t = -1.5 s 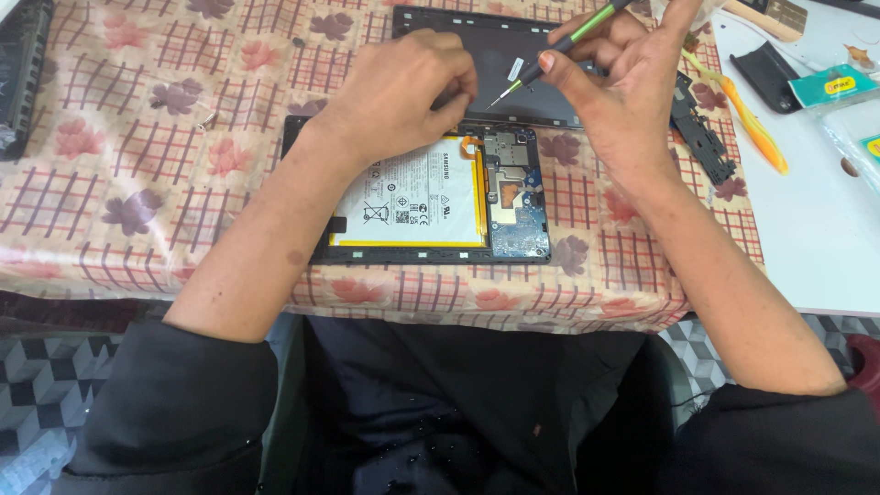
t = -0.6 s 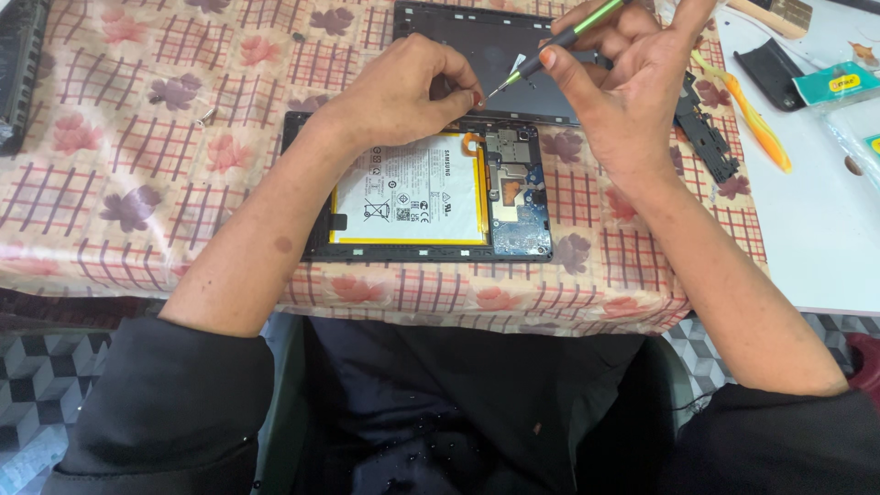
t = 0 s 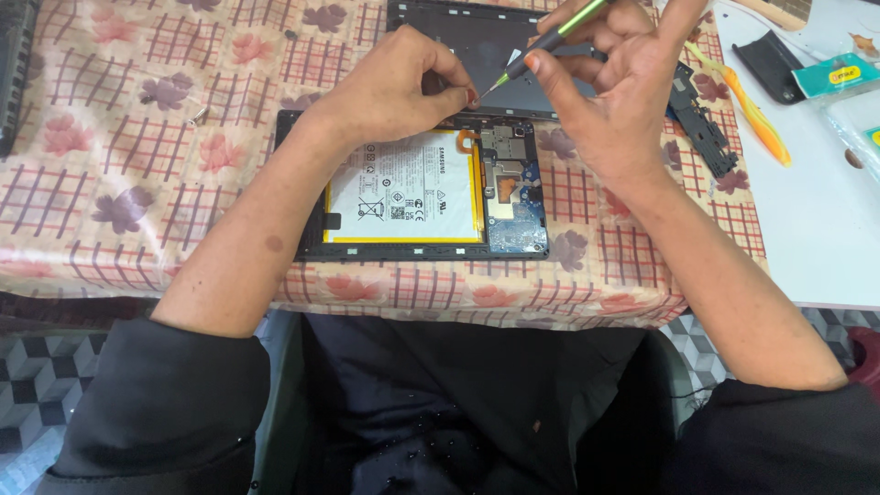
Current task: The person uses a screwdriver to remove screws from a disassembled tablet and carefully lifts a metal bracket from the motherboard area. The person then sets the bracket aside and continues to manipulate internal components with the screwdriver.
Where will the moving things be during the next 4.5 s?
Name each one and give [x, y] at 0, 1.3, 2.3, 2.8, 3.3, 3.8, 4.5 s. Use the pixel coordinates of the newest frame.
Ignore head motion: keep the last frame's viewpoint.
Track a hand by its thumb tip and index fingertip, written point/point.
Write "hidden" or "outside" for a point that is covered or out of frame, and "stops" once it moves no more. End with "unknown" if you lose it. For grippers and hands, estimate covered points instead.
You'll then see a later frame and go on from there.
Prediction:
green and black precision screwdriver: [553, 39] [574, 158] [567, 168] [594, 183] [573, 179] [559, 158] [554, 150]
right hand: [541, 62]/outside [588, 178]/[607, 63] [570, 190]/[597, 89] [610, 199]/[644, 137] [586, 200]/[612, 115] [561, 198]/[582, 94] [555, 192]/[572, 94]

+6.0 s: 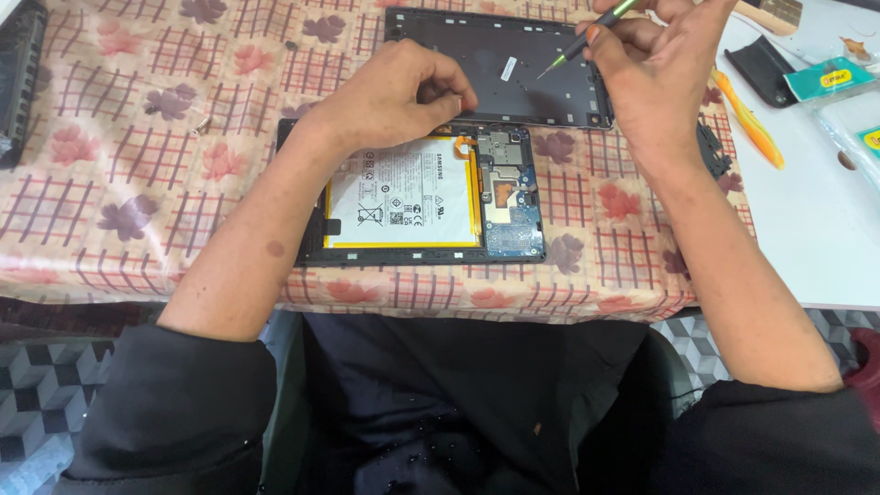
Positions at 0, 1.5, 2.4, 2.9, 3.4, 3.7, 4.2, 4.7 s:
green and black precision screwdriver: [602, 22] [537, 87] [529, 93] [522, 95] [522, 93] [522, 96] [525, 111] [514, 136]
left hand: [456, 105]/[467, 102] [477, 182]/[496, 139] [478, 185]/[495, 138] [477, 183]/[492, 138] [479, 184]/[494, 137] [475, 184]/[493, 137] [477, 183]/[493, 139] [475, 180]/[489, 124]
right hand: [598, 37]/outside [531, 99]/outside [523, 104]/outside [512, 117]/outside [514, 114]/outside [514, 123]/outside [500, 144]/[566, 37] [514, 147]/[551, 63]

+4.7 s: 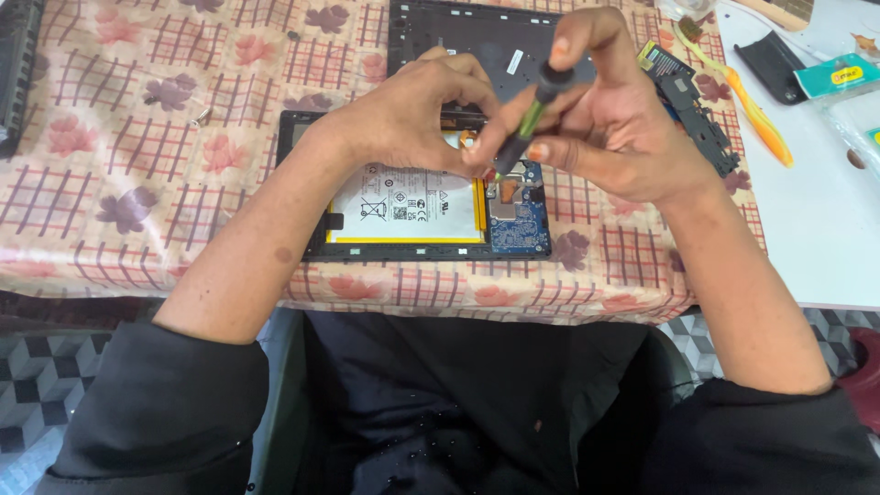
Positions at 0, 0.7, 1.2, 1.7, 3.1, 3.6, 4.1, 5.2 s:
green and black precision screwdriver: [524, 133] [534, 121] [540, 114] [536, 103] [533, 109] [537, 77] [628, 8] [605, 27]
left hand: [481, 177]/[496, 121] [481, 180]/[497, 127] [483, 180]/[498, 125] [481, 175]/[500, 131] [482, 179]/[498, 126] [484, 172]/[498, 134] [489, 153]/[494, 129] [490, 144]/[503, 133]
right hand: [523, 145]/[564, 61] [529, 141]/[578, 54] [524, 132]/[587, 37] [519, 115]/[580, 28] [515, 130]/[572, 41] [531, 105]/outside [635, 15]/outside [602, 40]/outside

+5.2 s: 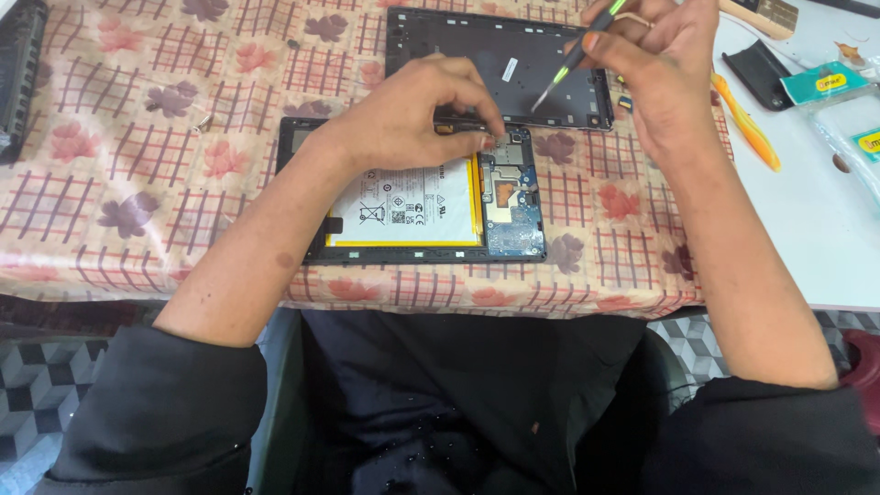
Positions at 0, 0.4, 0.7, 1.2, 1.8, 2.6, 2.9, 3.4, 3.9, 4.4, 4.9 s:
green and black precision screwdriver: [594, 30] [568, 53] [566, 51] [569, 47] [548, 52] [566, 36] [567, 35] [576, 39] [570, 56] [559, 66] [572, 81]
left hand: [483, 146]/[495, 135] [483, 160]/[507, 153] [483, 164]/[501, 148] [491, 161]/[501, 139] [484, 159]/[491, 145] [496, 148]/[492, 143] [498, 148]/[490, 143] [492, 143]/[507, 139] [491, 162]/[512, 157] stops
right hand: [592, 42]/outside [562, 80]/outside [559, 74]/outside [561, 68]/outside [538, 76]/outside [551, 61]/outside [551, 60]/outside [564, 64]/[606, 2] [549, 86]/[600, 6] [542, 92]/[584, 10] [548, 90]/[594, 20]

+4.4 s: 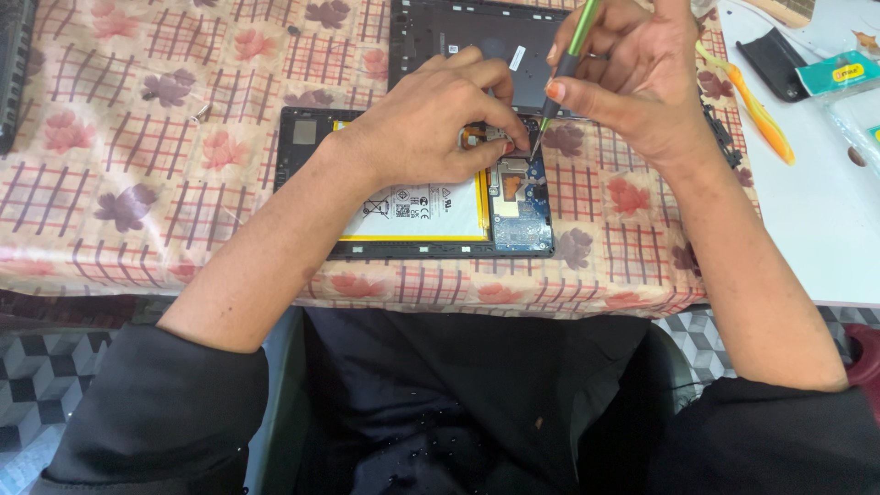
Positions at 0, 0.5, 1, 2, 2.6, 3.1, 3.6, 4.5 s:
green and black precision screwdriver: [571, 58] [585, 73] [583, 67] [574, 88] [580, 73] [585, 66] [554, 75] [575, 23]
left hand: [500, 155]/[521, 149] [501, 155]/[521, 150] [495, 123]/[506, 116] [484, 103]/[491, 98] [484, 107]/[490, 101] [480, 108]/[486, 102] [481, 109]/[485, 99] [448, 76]/[467, 56]
right hand: [552, 84]/outside [559, 82]/[609, 9] [567, 76]/[595, 21] [577, 100]/[607, 10] [553, 84]/outside [568, 78]/outside [570, 96]/outside [565, 41]/outside

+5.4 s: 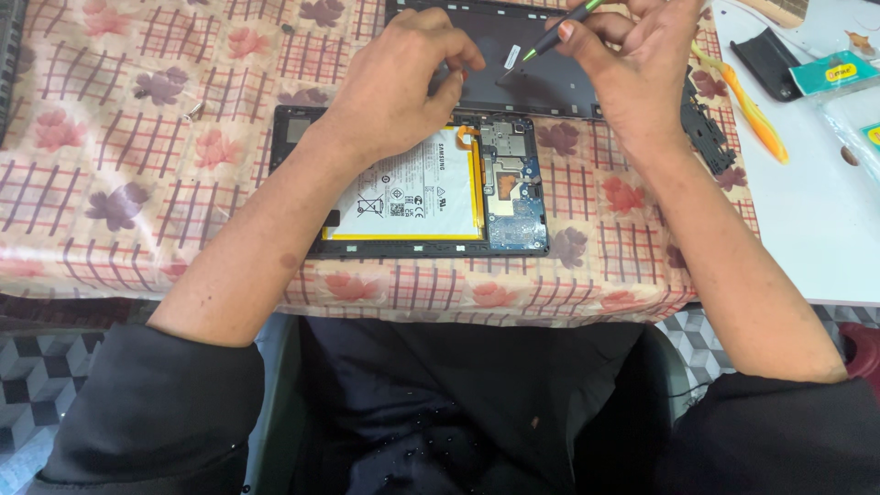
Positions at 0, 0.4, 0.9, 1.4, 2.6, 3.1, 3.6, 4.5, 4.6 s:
green and black precision screwdriver: [577, 15] [591, 28] [596, 25] [596, 24] [587, 22] [600, 23] stops
left hand: [453, 81]/[470, 67] [473, 106]/[491, 91] [499, 141]/[518, 112] [497, 145]/[521, 117] [497, 141]/[500, 128] stops
right hand: [568, 30]/outside [592, 27]/outside [586, 36]/outside [588, 38]/outside [574, 39]/[589, 9] [575, 26]/[605, 3] [575, 23]/[598, 10] [574, 23]/[603, 5] [573, 22]/[604, 4]

